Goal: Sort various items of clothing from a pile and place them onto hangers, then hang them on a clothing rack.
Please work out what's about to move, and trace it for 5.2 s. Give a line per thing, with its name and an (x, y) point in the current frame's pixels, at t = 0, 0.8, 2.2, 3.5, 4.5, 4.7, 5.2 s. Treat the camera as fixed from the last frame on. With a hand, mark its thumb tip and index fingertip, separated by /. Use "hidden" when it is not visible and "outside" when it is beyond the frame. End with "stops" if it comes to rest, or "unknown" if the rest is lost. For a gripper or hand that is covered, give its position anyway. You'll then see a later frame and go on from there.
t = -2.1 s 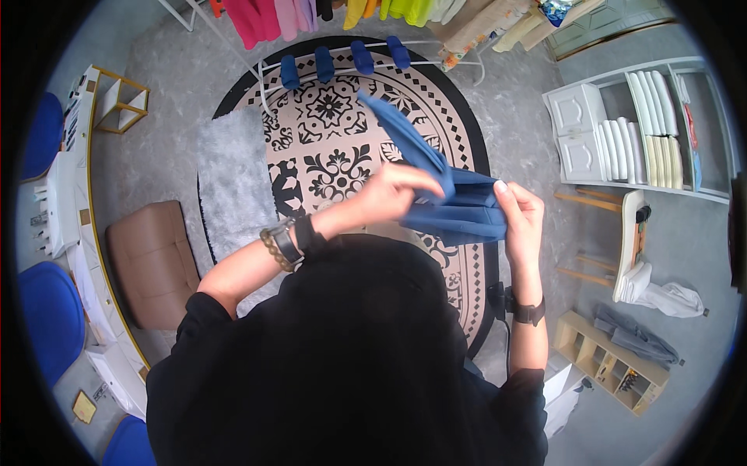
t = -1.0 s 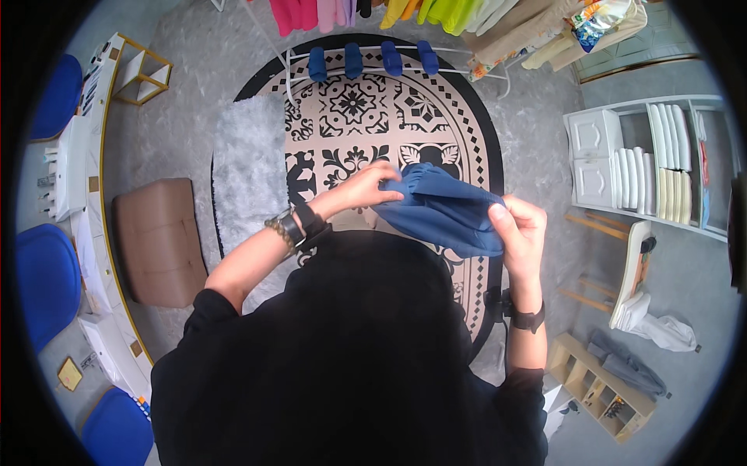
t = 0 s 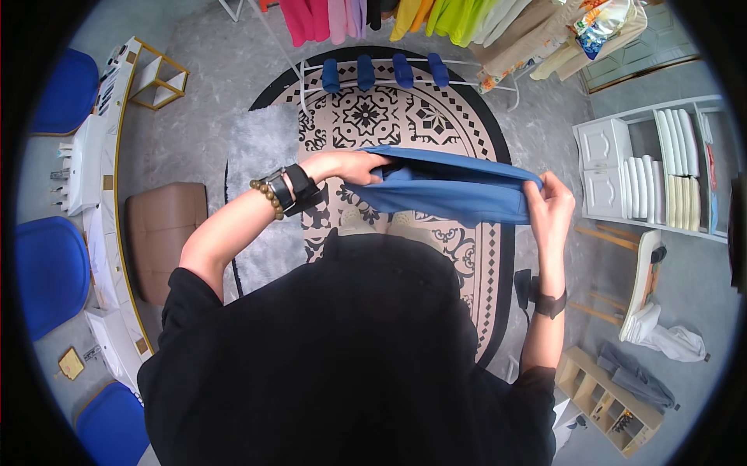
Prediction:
blue ribbed long-sleeve top: (449, 186) (468, 176) (460, 90) (470, 119) (440, 88) (423, 76) (440, 72)
left hand: (382, 182)/(390, 167) (407, 190)/(408, 158) (307, 40)/(337, 23) (367, 51)/(353, 96) (418, 59)/(460, 57) (328, 4)/(396, 7) (301, 0)/outside
right hand: (532, 183)/(536, 192) (523, 154)/(516, 139) (599, 88)/(584, 79) (588, 137)/(564, 128) (474, 153)/(489, 119) (475, 120)/(478, 100) (582, 115)/(572, 109)

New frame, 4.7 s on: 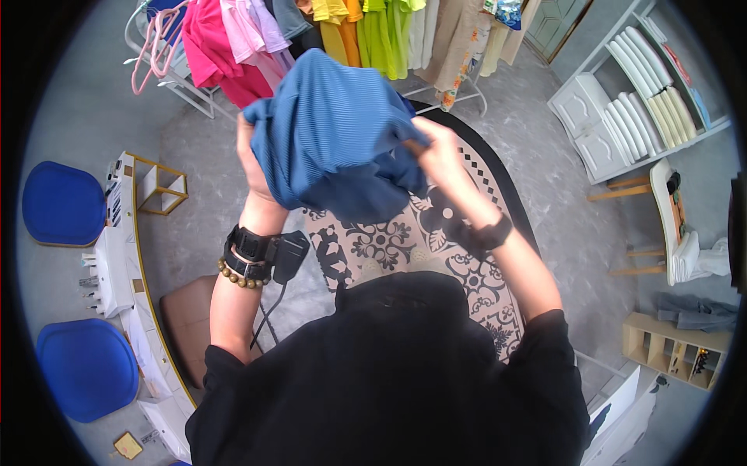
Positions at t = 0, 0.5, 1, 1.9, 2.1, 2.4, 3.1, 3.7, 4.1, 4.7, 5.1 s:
blue ribbed long-sleeve top: (335, 134) (339, 126) (343, 114) (424, 130) (446, 126) (440, 143) (394, 128) (355, 204) (345, 188) (339, 175) (329, 158)
left hand: (240, 115)/(280, 97) (227, 115)/(269, 93) (242, 86)/(288, 75) (398, 111)/(416, 98) (405, 153)/(411, 147) (357, 165)/(352, 153) (294, 127)/(296, 79) (337, 146)/(348, 162) (350, 154)/(361, 137) (321, 163)/(307, 136) (311, 162)/(298, 133)
right hand: (406, 146)/(400, 128) (477, 92)/(468, 93) (516, 85)/(510, 75) (458, 40)/(489, 48) (498, 22)/(532, 28) (582, 85)/(605, 99) (541, 99)/(540, 91) (409, 238)/(376, 236) (380, 281)/(360, 278) (392, 265)/(374, 253) (406, 178)/(416, 151)

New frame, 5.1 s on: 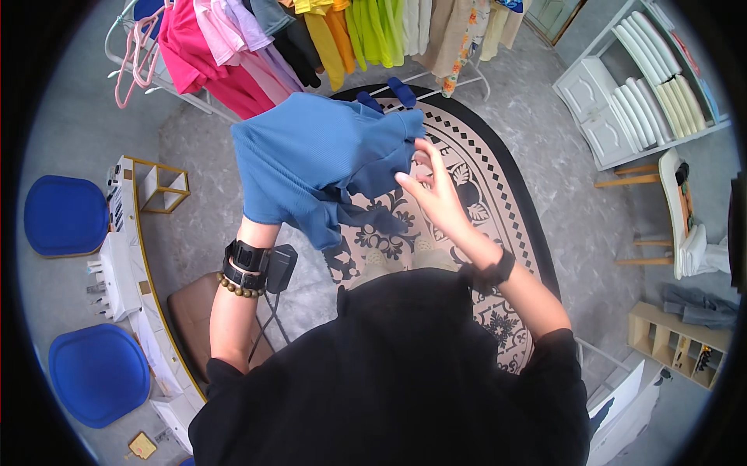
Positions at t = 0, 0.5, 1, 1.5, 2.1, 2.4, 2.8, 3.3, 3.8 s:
blue ribbed long-sleeve top: (317, 161) (375, 163) (371, 154) (355, 138) (278, 172) (264, 193) (280, 174) (334, 125) (438, 103)
left hand: (300, 165)/(285, 134) (344, 203)/(354, 162) (332, 142)/(323, 104) (310, 127)/(292, 87) (256, 158)/(242, 118) (202, 188)/(194, 157) (210, 134)/(249, 113) (292, 98)/(253, 39) (359, 131)/(347, 91)
right hand: (398, 180)/(410, 149) (437, 89)/(421, 84) (472, 110)/(465, 110) (479, 126)/(475, 109) (370, 196)/(373, 173) (384, 177)/(379, 174) (351, 178)/(370, 117) (389, 89)/(385, 89) (468, 12)/(450, 8)

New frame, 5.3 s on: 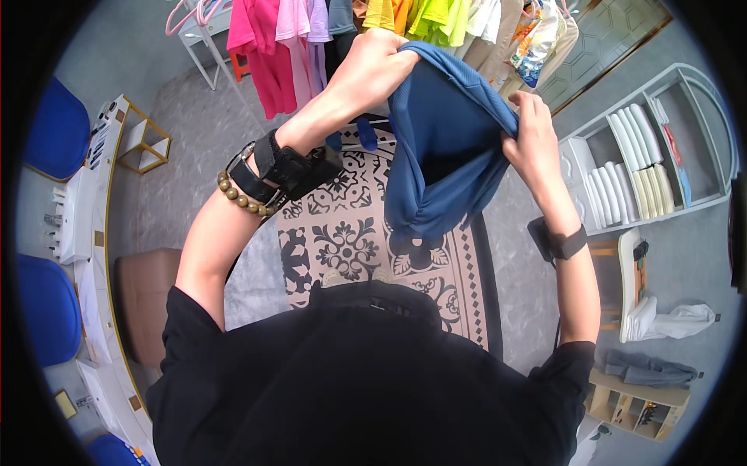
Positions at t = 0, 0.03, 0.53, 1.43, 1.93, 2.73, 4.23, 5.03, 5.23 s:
blue ribbed long-sleeve top: (446, 146) (446, 143) (451, 162) (451, 177) (443, 165) (470, 163) (409, 154) (416, 207) (436, 220)
left hand: (413, 56)/(399, 70) (408, 56)/(396, 70) (446, 89)/(448, 106) (412, 122)/(392, 141) (392, 107)/(390, 124) (472, 159)/(455, 125) (387, 71)/(374, 93) (364, 183)/(349, 172) (415, 229)/(416, 229)
right hand: (516, 127)/(515, 97) (518, 128)/(516, 99) (496, 141)/(484, 115) (533, 139)/(532, 123) (525, 118)/(523, 102) (503, 101)/(502, 106) (483, 175)/(486, 167) (472, 164)/(454, 159) (468, 172)/(447, 169)

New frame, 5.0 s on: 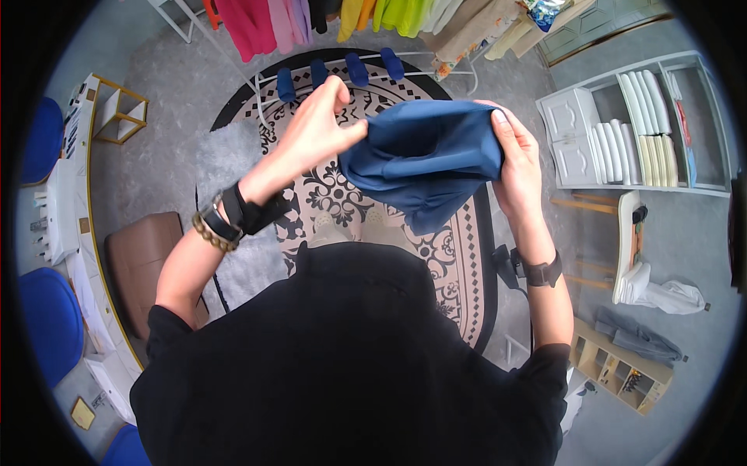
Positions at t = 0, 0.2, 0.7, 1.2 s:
blue ribbed long-sleeve top: (427, 157) (450, 172) (457, 168) (442, 162)
left hand: (362, 127)/(344, 114) (423, 180)/(425, 180) (408, 168)/(413, 158) (384, 152)/(391, 145)
right hand: (500, 112)/(476, 103) (496, 121)/(468, 114) (545, 148)/(518, 140) (549, 146)/(522, 135)

